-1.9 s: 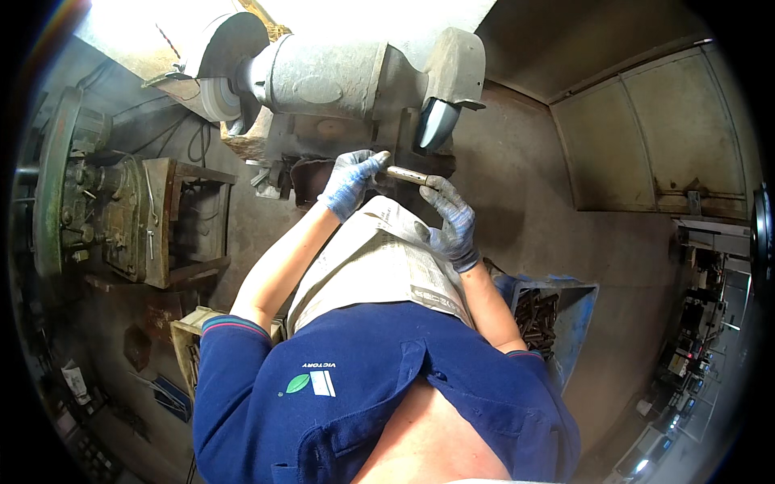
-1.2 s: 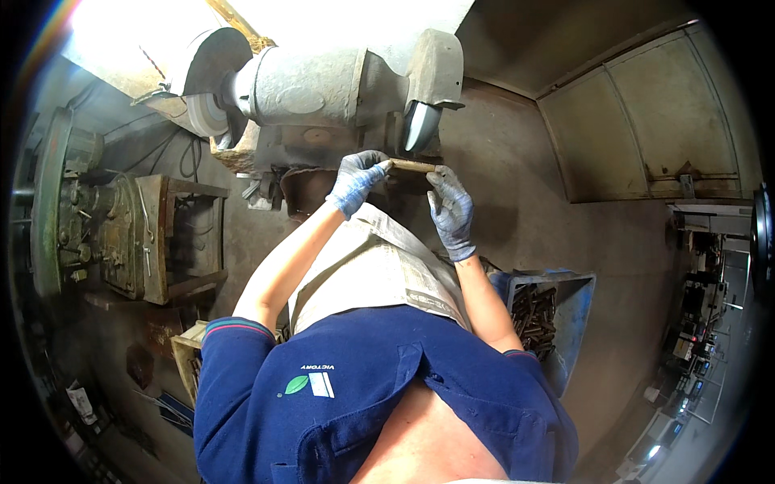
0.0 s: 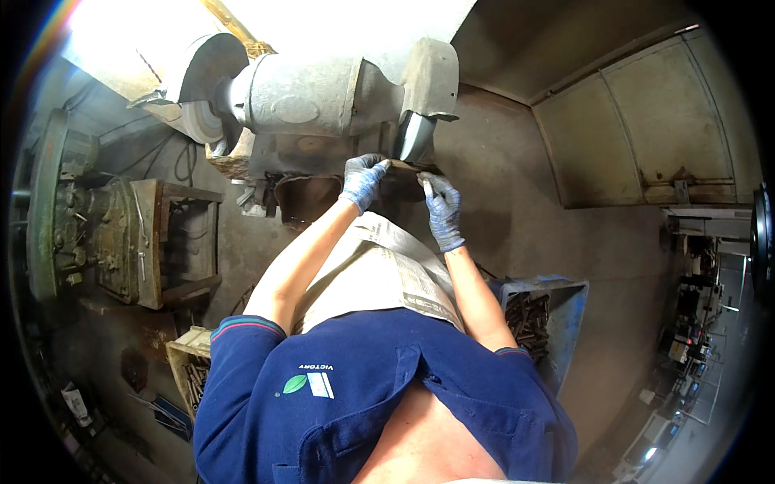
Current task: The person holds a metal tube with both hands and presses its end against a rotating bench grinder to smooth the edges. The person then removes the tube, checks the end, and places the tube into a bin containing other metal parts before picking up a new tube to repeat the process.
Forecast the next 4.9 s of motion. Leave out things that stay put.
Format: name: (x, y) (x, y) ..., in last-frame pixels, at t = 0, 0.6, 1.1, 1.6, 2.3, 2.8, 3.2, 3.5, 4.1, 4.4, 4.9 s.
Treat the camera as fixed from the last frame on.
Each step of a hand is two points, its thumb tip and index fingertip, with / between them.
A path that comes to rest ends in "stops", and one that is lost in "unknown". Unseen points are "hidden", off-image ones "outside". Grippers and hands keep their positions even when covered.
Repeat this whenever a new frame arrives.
metal tube with drilled holes: (407, 167) (393, 178) (406, 222) (431, 238) (439, 245) (424, 230) (412, 209) (409, 187) (415, 170) (406, 168) (391, 164)
left hand: (389, 161)/(392, 164) (367, 176)/(370, 170) (381, 214)/(390, 200) (401, 224)/(408, 225) (414, 235)/(417, 232) (399, 225)/(402, 221) (388, 205)/(390, 200) (388, 184)/(390, 182) (399, 163)/(401, 164) (389, 162)/(392, 162) (370, 159)/(374, 160)
right hand: (424, 182)/(422, 177) (403, 213)/(409, 191) (398, 276)/(418, 243) (421, 294)/(441, 263) (478, 268)/(465, 255) (443, 256)/(442, 244) (431, 233)/(430, 222) (425, 211)/(426, 200) (439, 183)/(433, 178) (430, 181)/(424, 177) (416, 175)/(407, 171)

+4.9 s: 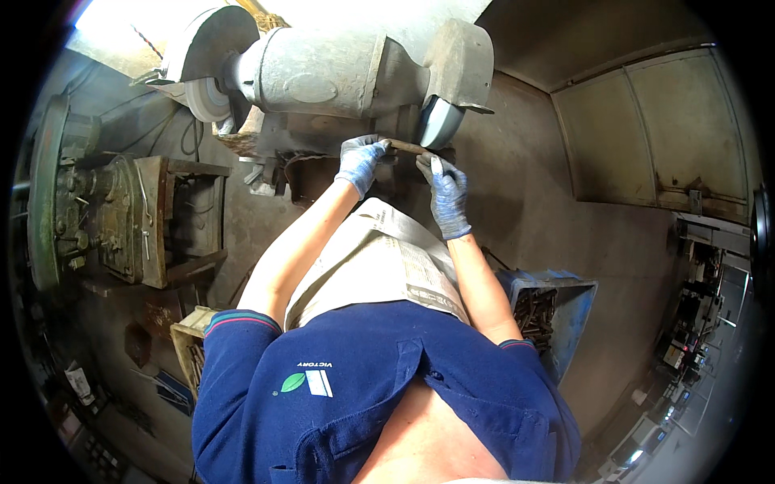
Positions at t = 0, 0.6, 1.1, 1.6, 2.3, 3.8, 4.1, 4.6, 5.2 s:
metal tube with drilled holes: (409, 148) (417, 193) (478, 256) hidden hidden hidden hidden hidden hidden
metal tube with drilled holes: hidden hidden hidden hidden hidden (205, 335) (265, 258) (354, 223) (393, 196)
left hand: (388, 141)/(392, 142) (387, 184)/(395, 175) (431, 223)/(438, 215) (433, 239)/(443, 213) (247, 295)/(247, 276) (194, 330)/(189, 325) (240, 255)/(243, 249) (322, 221)/(329, 211) (368, 187)/(373, 185)
right hand: (436, 161)/(426, 156) (406, 250)/(428, 218) (458, 304)/(490, 278) (526, 332)/(535, 326) (395, 235)/(392, 227) (368, 267)/(364, 254) (304, 316)/(285, 290) (387, 242)/(376, 230) (396, 229)/(405, 209)

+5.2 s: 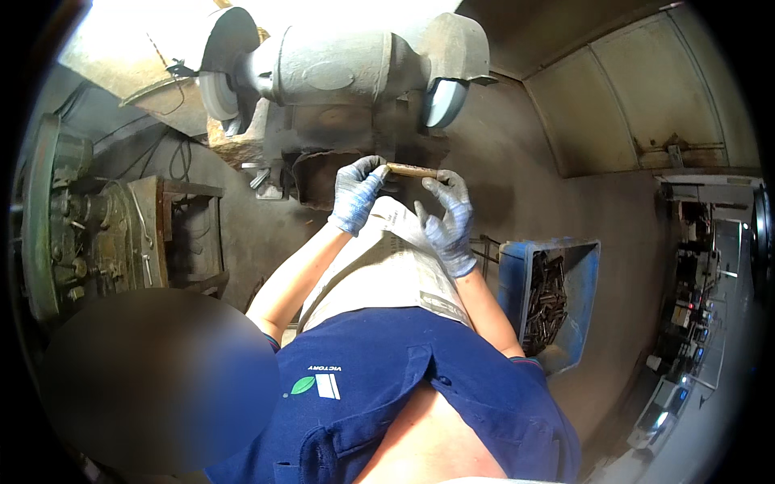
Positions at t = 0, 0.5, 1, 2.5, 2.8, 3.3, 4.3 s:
metal tube with drilled holes: (413, 171) (432, 147) (438, 138) (411, 137) (428, 151) (438, 151) (420, 133)
left hand: (387, 166)/(391, 165) (409, 144)/(411, 142) (421, 135)/(423, 134) (386, 135)/(389, 134) (397, 154)/(401, 147) (410, 146)/(410, 147) (404, 131)/(408, 133)
right hand: (420, 201)/(427, 180) (448, 169)/(448, 159) (458, 152)/(456, 146) (433, 161)/(431, 146) (445, 195)/(450, 165) (452, 193)/(455, 168) (438, 150)/(438, 145)

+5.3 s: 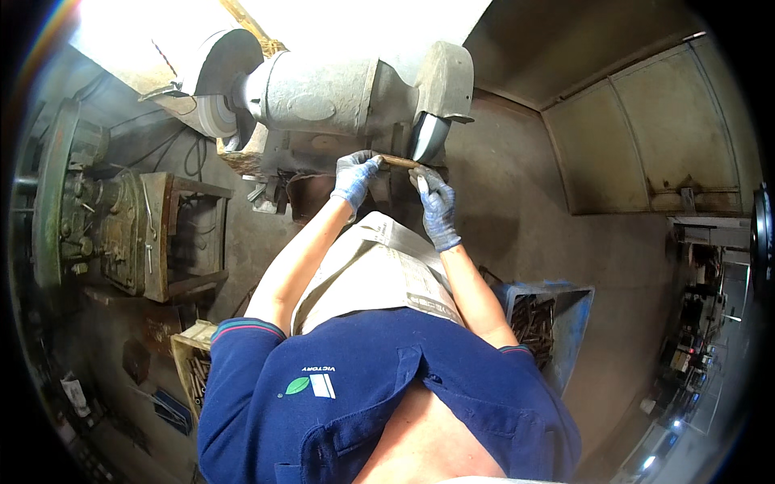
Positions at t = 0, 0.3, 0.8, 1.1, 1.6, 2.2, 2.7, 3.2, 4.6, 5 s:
metal tube with drilled holes: (401, 162) (415, 188) (464, 252) (533, 330) hidden hidden hidden hidden hidden hidden
left hand: (382, 159)/(384, 159) (390, 181)/(394, 177) (420, 233)/(420, 231) (339, 221)/(343, 219) (250, 271)/(254, 270) (217, 354)/(211, 351) (207, 345)/(206, 344) (192, 352)/(192, 353) (385, 221)/(395, 221) (394, 232)/(401, 232)
right hand: (418, 182)/(416, 172) (416, 231)/(430, 205) (461, 285)/(478, 269) (533, 339)/(538, 335) (451, 263)/(449, 256) (403, 242)/(403, 237) (417, 241)/(416, 238) (427, 253)/(425, 249) (382, 276)/(378, 259) (385, 263)/(383, 252)

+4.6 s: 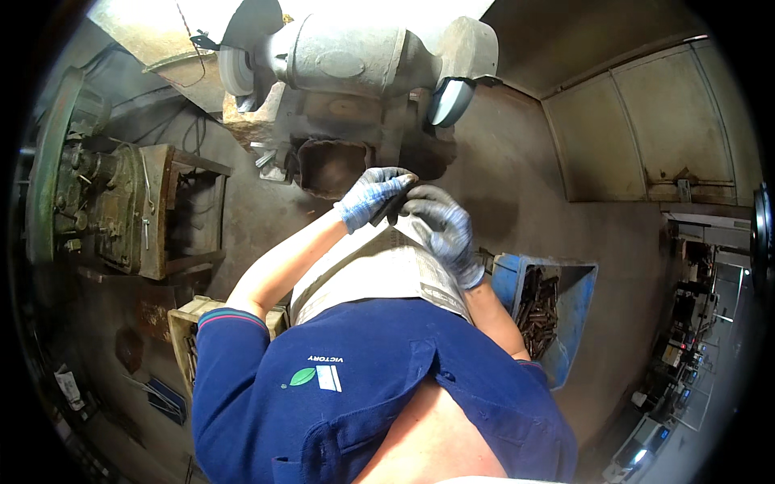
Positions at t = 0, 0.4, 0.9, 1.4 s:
metal tube with drilled holes: (394, 203) (394, 208) (418, 176) (422, 168)
left hand: (408, 178)/(415, 181) (418, 188)/(422, 192) (381, 177)/(387, 174) (398, 168)/(402, 162)
right hand: (408, 230)/(404, 213) (407, 221)/(405, 209) (445, 200)/(441, 186) (452, 198)/(444, 183)

